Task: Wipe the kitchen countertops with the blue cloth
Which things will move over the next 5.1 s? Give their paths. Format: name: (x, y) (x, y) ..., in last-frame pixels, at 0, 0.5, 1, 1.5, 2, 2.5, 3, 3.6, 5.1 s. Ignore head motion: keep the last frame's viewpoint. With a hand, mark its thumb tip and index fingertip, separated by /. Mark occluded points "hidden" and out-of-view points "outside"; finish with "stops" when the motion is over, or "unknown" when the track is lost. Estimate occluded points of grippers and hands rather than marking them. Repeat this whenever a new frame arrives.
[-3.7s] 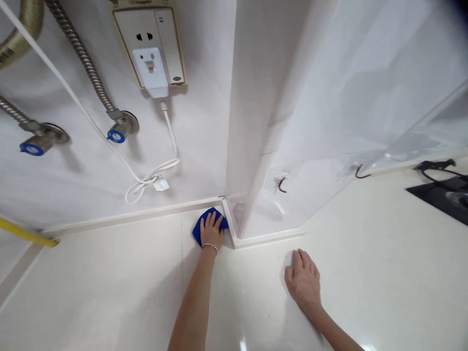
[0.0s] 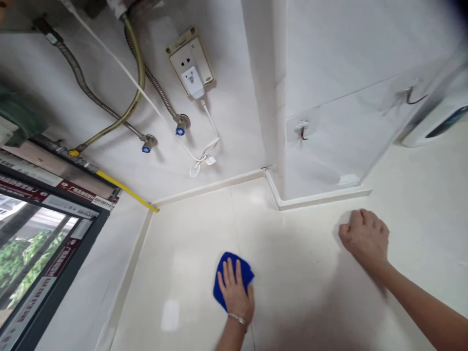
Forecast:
blue cloth: (233, 280) (254, 226) (211, 216) (192, 245) (275, 277) (227, 307) (164, 285) (188, 247) (219, 203)
left hand: (250, 284)/(237, 261) (268, 229)/(261, 212) (221, 213)/(215, 204) (201, 237)/(191, 231) (295, 294)/(287, 264) (239, 321)/(238, 292) (171, 270)/(162, 267) (197, 237)/(186, 232) (230, 202)/(226, 192)

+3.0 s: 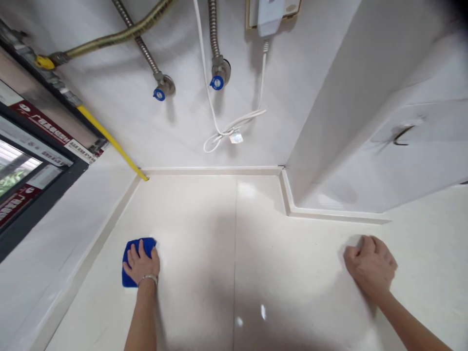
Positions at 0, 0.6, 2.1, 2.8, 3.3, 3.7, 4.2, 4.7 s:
blue cloth: (139, 261) (174, 227) (220, 188) (166, 188) (152, 190) (180, 185) (247, 188) (264, 198)
left hand: (151, 247)/(140, 242) (187, 219)/(176, 211) (232, 191)/(229, 179) (177, 183)/(170, 177) (162, 182)/(153, 179) (192, 178)/(181, 175) (260, 192)/(257, 178) (275, 207)/(279, 192)

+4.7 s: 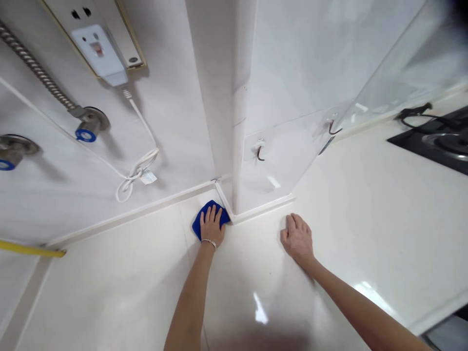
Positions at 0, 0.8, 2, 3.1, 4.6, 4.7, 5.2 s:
blue cloth: (211, 220) (275, 300) outside (120, 285) outside outside (253, 311)
left hand: (223, 225)/(221, 209) (305, 325)/(295, 288) outside (134, 270)/(118, 265) outside outside/(175, 340) (276, 328)/(263, 295)

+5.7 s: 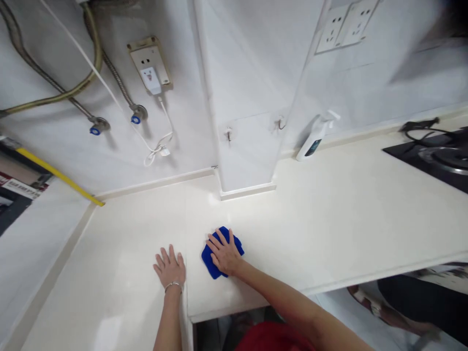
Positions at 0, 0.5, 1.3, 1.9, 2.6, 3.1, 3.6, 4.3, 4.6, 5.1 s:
blue cloth: (222, 252) (308, 241) (237, 267) (325, 263) (326, 223) (276, 202) (226, 218) (206, 193) stops
left hand: (178, 255)/(170, 247) (180, 252)/(171, 246) (182, 250)/(172, 245) (184, 249)/(173, 243) (185, 246)/(172, 242) (184, 244)/(170, 243) (183, 246)/(170, 245) (182, 250)/(170, 247) stops
right hand: (209, 258)/(204, 243) (300, 239)/(292, 225) (226, 275)/(220, 254) (314, 264)/(305, 245) (316, 216)/(319, 206) (268, 196)/(274, 189) (216, 222)/(213, 210) (198, 191)/(198, 186) (197, 186)/(198, 181) (197, 192)/(200, 182)

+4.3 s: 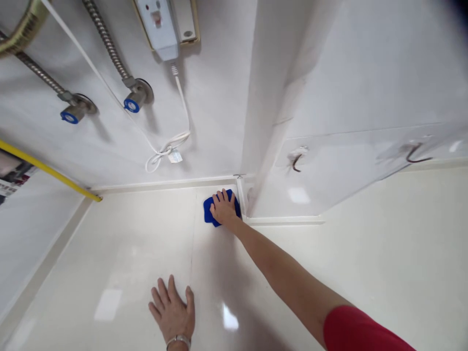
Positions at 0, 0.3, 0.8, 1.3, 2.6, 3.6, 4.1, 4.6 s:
blue cloth: (222, 208) (220, 200) (221, 203) (222, 199) (345, 277) (330, 195) (321, 189) (321, 186)
left hand: (185, 288)/(170, 277) (184, 289)/(169, 278) (184, 288)/(169, 277) (184, 288)/(169, 278) (204, 273)/(190, 261) unknown
right hand: (212, 205)/(213, 196) (211, 196)/(213, 188) (210, 205)/(215, 191) (213, 200)/(220, 187) (330, 279)/(332, 254) (320, 191)/(330, 181) (310, 185)/(315, 174) (307, 186)/(300, 178)

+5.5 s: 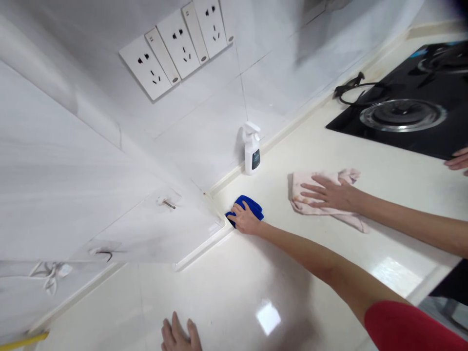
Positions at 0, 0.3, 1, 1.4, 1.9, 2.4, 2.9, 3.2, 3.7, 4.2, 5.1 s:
blue cloth: (244, 212) (240, 206) (232, 199) (248, 216) (253, 220) (231, 197) (240, 208) (253, 229) (253, 268) (236, 242) (212, 262)
left hand: (188, 322)/(172, 313) (189, 324)/(173, 313) (186, 321)/(173, 314) (186, 321)/(174, 315) (187, 321)/(174, 314) (187, 322)/(174, 314) (186, 323)/(174, 315) (186, 323)/(173, 314) (190, 325)/(174, 315) outside/(170, 337) outside/(172, 338)
right hand: (235, 223)/(227, 217) (231, 212)/(223, 211) (223, 206)/(217, 202) (237, 226)/(231, 221) (243, 228)/(235, 222) (221, 203)/(216, 198) (230, 216)/(223, 211) (242, 236)/(235, 227) (241, 268)/(232, 259) (228, 233)/(226, 224) (203, 256)/(203, 249)

